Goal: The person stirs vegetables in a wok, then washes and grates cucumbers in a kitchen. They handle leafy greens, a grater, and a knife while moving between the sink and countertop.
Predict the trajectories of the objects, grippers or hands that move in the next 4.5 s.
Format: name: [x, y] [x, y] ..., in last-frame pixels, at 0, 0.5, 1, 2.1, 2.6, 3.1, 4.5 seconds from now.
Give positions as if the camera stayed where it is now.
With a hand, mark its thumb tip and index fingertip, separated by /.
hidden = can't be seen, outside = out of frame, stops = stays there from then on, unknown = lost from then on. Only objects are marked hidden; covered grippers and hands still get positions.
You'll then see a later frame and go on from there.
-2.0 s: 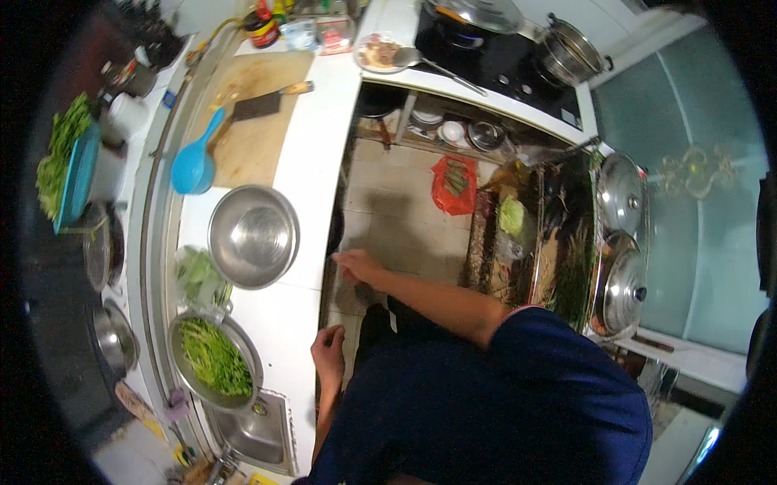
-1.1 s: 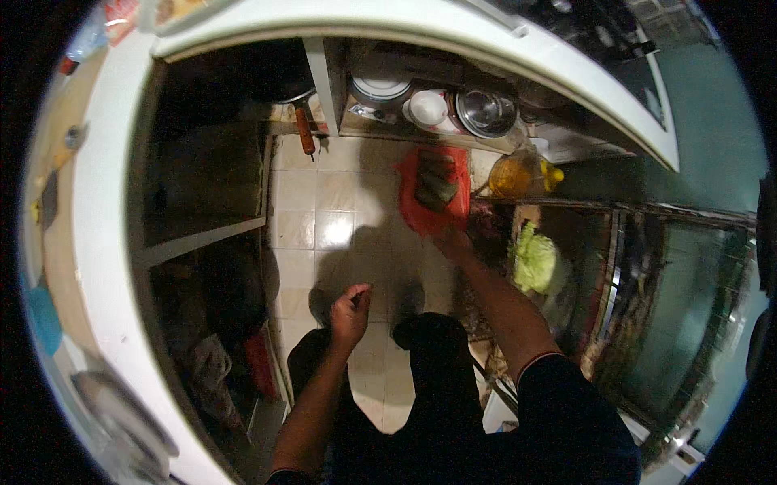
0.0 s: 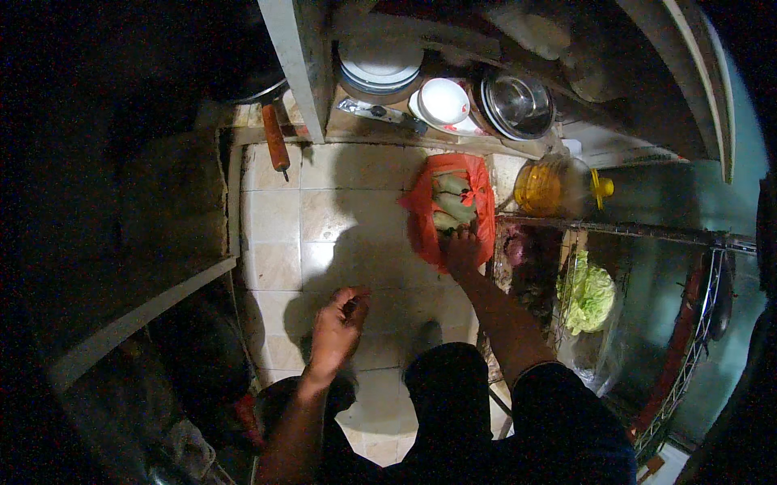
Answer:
plump green radish with long root: [450, 183] [450, 183] [450, 183] [456, 199] [510, 262] hidden hidden
left hand: [364, 302]/[364, 293] [373, 310]/[373, 303] [366, 299]/[368, 291] [361, 295]/[359, 283] [390, 371]/[393, 363] unknown
right hand: [447, 241]/[457, 232] [462, 245]/[472, 227] [474, 232]/[479, 215] [462, 201]/[477, 188] [523, 261]/[508, 269] unknown

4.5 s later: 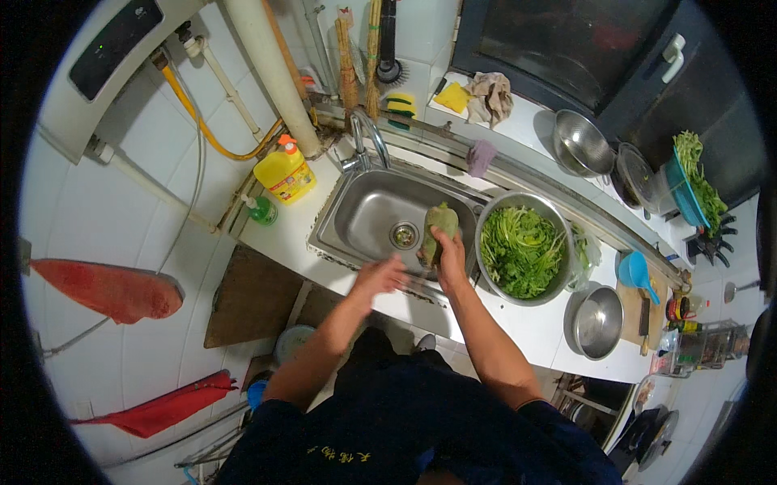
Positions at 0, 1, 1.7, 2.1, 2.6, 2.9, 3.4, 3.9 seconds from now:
plump green radish with long root: [439, 229] [388, 197] [390, 211] [394, 201] [387, 198] [392, 202] [392, 206] [388, 208]
left hand: [398, 254]/[403, 268] [339, 165]/[333, 175] [392, 186]/[395, 195] [403, 182]/[400, 186] [393, 189]/[386, 185] [389, 182]/[392, 190] [399, 191]/[386, 190] [384, 186]/[388, 195]
right hand: [437, 227]/[435, 224] [394, 184]/[385, 197] [393, 202]/[390, 220] [409, 199]/[398, 221] [397, 189]/[388, 212] [392, 202]/[400, 216] [396, 232]/[403, 206] [383, 227]/[397, 197]

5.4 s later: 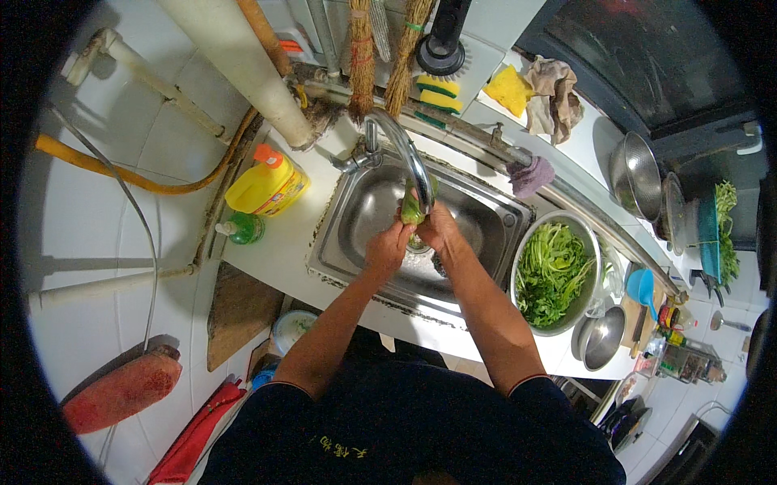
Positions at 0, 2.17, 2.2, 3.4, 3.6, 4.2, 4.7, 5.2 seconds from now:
plump green radish with long root: [415, 204] [422, 209] [421, 210] [416, 200] [410, 210] [445, 227] [446, 281] [554, 332]
left hand: [411, 231]/[408, 231] [428, 189]/[420, 186] [434, 193]/[424, 189] [428, 206]/[407, 189] [416, 230]/[398, 213] [345, 167]/[325, 153] [378, 244]/[380, 240] [367, 289]/[360, 284]
right hand: [421, 187]/[406, 194] [406, 227]/[425, 211] [407, 228]/[428, 213] [443, 191]/[410, 194] [412, 200]/[405, 205] [430, 238]/[452, 219] [423, 294]/[448, 274] [541, 326]/[545, 331]

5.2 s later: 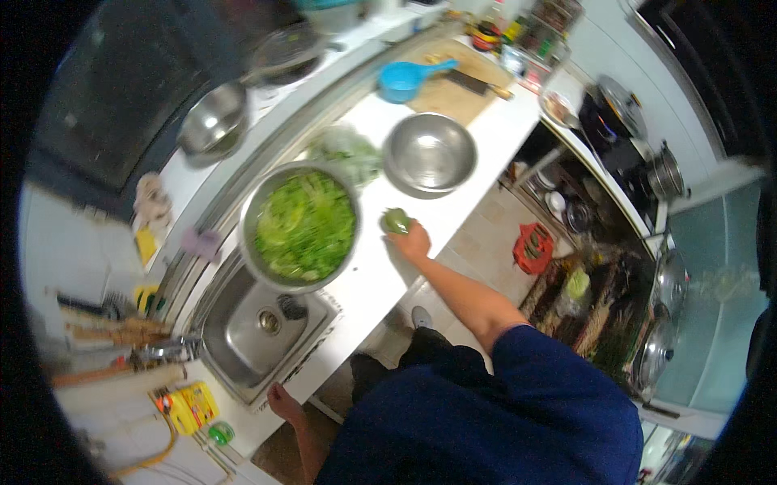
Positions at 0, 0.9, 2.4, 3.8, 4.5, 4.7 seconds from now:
slender green radish: hidden hidden [526, 266] [551, 242] [557, 207] [506, 251]
left hand: [277, 385]/[278, 385] [461, 300]/[457, 300] [505, 223]/[504, 224] [497, 255]/[496, 255] [493, 253]/[488, 256] [432, 303]/[434, 298]
right hand: [386, 235]/[405, 225] [535, 323]/[539, 322] [520, 274]/[518, 271] [553, 248]/[552, 249] [573, 224]/[548, 202] [534, 268]/[498, 247]

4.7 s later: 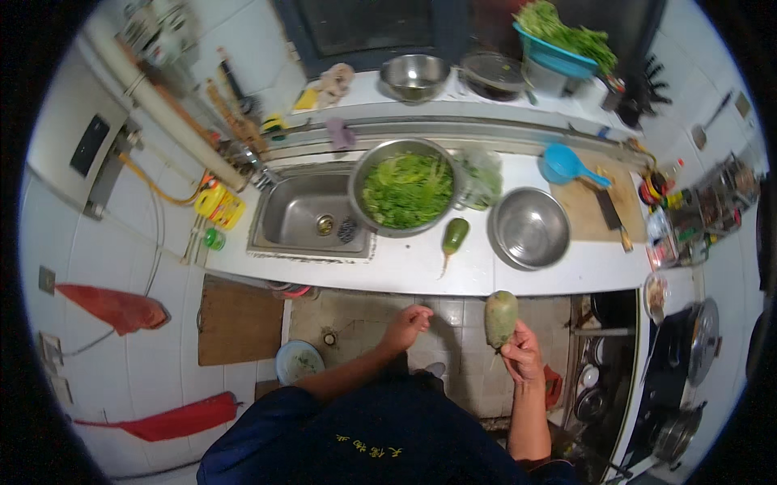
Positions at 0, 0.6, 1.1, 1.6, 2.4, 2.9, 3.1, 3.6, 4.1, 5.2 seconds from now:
slender green radish: [500, 319] [312, 213] [296, 193] [294, 194] [301, 203] [300, 191] [303, 193] [299, 191] [295, 189] [280, 182]
left hand: [425, 313]/[429, 314] [253, 198]/[258, 206] [263, 183]/[263, 190] [261, 184]/[261, 195] [301, 185]/[305, 191] [307, 184]/[291, 186] [294, 179]/[301, 182] [292, 165]/[288, 165] [291, 166]/[296, 170] [279, 167]/[275, 171]
right hand: [503, 349]/[499, 313] [307, 218]/[309, 221] [294, 188]/[295, 195] [294, 186]/[293, 198] [295, 188]/[298, 210] [307, 207]/[314, 199] [300, 209]/[307, 204] [293, 190]/[303, 183] [288, 195]/[293, 197] [294, 204]/[304, 194]

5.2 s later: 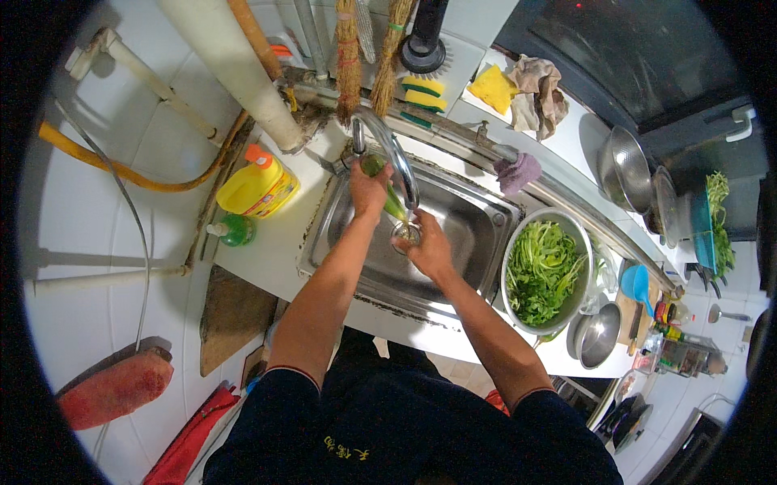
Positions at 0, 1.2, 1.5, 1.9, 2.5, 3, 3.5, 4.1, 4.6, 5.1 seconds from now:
slender green radish: [384, 186] [380, 201] [391, 196] [398, 198] [392, 205] [401, 189] [388, 206] [432, 218] [382, 223] [345, 233]
left hand: [391, 162]/[377, 160] [372, 171]/[375, 177] [379, 160]/[385, 169] [387, 162]/[383, 161] [392, 168]/[399, 174] [413, 177]/[403, 170] [381, 162]/[387, 173] [365, 195]/[342, 179] [387, 239]/[378, 212] [361, 248]/[344, 223]
right hand: [400, 232]/[417, 220] [392, 218]/[400, 246] [410, 216]/[396, 243] [392, 226]/[403, 227] [397, 221]/[407, 204] [392, 219]/[405, 209] [381, 227]/[392, 206] [419, 238]/[436, 224] [401, 266]/[410, 247] [414, 308]/[421, 293]

